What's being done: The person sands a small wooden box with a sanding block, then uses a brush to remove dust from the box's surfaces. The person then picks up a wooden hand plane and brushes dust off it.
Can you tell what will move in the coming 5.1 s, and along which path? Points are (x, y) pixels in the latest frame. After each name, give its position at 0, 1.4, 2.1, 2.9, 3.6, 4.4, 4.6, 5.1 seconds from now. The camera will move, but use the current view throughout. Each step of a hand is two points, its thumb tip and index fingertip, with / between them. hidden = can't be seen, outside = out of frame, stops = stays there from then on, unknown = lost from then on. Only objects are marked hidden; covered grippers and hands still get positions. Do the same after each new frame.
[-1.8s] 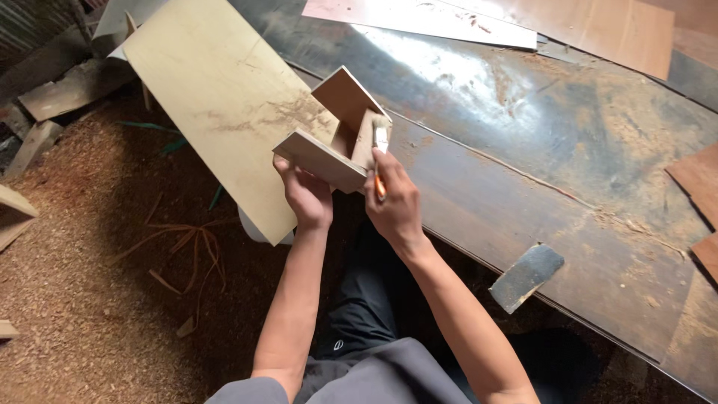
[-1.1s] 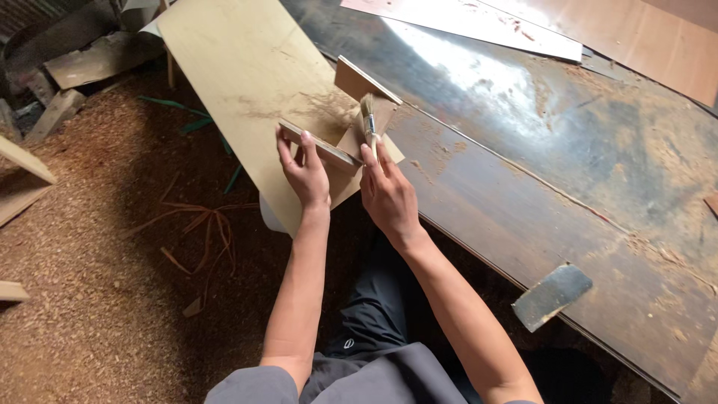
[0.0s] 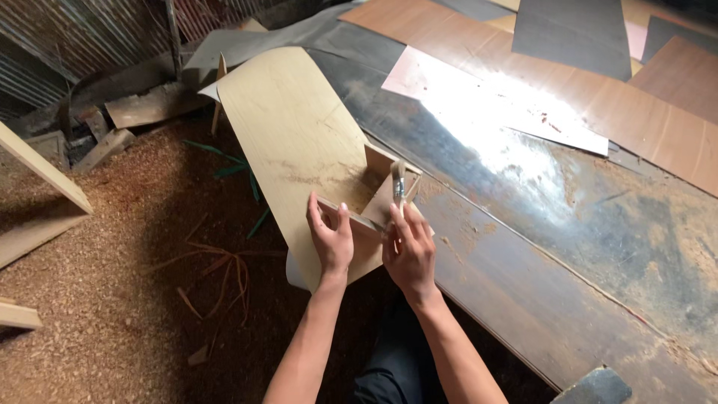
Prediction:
small wooden box: (370, 196) hidden (468, 128) stops
paintbrush with orange-tipped handle: (398, 195) (494, 257) stops
left hand: (343, 205)/(313, 192) outside outside outside outside unknown
right hand: (392, 228)/(394, 205) outside outside outside unknown

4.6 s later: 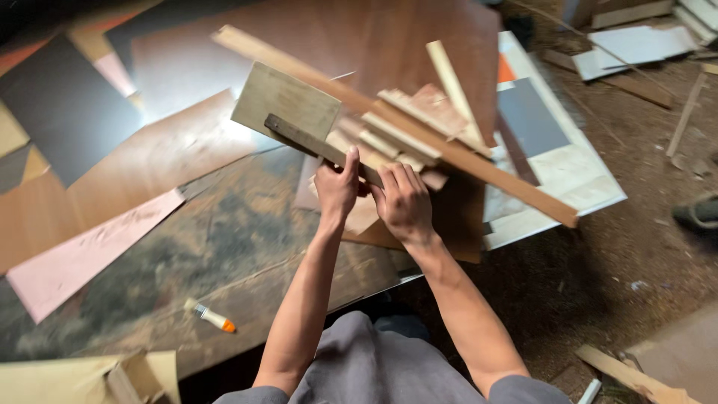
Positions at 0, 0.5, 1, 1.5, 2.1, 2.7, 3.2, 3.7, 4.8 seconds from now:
paintbrush with orange-tipped handle: (211, 316) (211, 316) (211, 316) (211, 316) (211, 316) (211, 316) (204, 281) (262, 243) (264, 264)
wooden no-smoking sign on a stick: (310, 137) (267, 201) (257, 222) (249, 244) (223, 255) (213, 269) (215, 266) (215, 266) (207, 271)
left hand: (355, 145)/(360, 168) (318, 206)/(327, 223) (311, 227)/(322, 240) (295, 236)/(302, 250) (268, 244)/(278, 256) (238, 265)/(249, 281) (192, 310)/(208, 321) (237, 272)/(245, 283) (213, 305)/(226, 283)
right hand: (373, 186)/(379, 169) (337, 234)/(337, 217) (330, 245)/(329, 230) (311, 257)/(314, 245) (287, 266)/(287, 254) (272, 276)/(276, 257) (211, 296)/(219, 285) (269, 249)/(278, 249) (277, 274)/(275, 265)

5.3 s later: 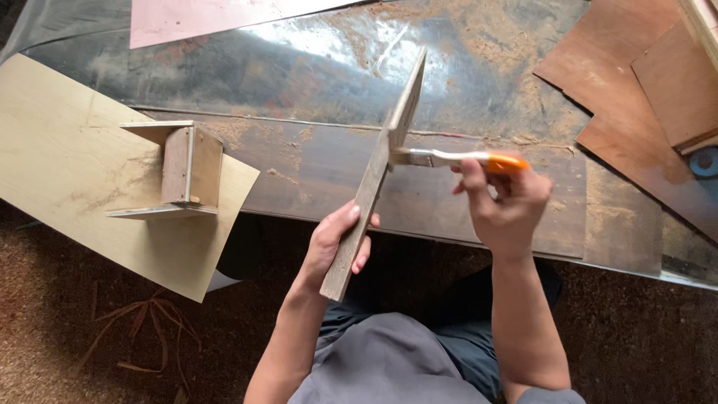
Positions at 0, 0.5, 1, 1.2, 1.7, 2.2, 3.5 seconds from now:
paintbrush with orange-tipped handle: (454, 159) (516, 129) (457, 148) (534, 107) (527, 108) (505, 95) (459, 173)
wooden no-smoking sign on a stick: (384, 155) (393, 170) (394, 173) (397, 177) (400, 179) (396, 180) (404, 163)
left hand: (352, 205)/(376, 206) (348, 220)/(386, 219) (348, 222)/(385, 221) (348, 225)/(386, 225) (352, 226)/(389, 227) (351, 227)/(389, 228) (368, 233)/(364, 201)
right hand: (467, 166)/(468, 164) (522, 132)/(517, 137) (470, 148)/(467, 151) (541, 111)/(536, 117) (532, 117)/(530, 121) (522, 96)/(518, 99) (465, 171)/(465, 172)

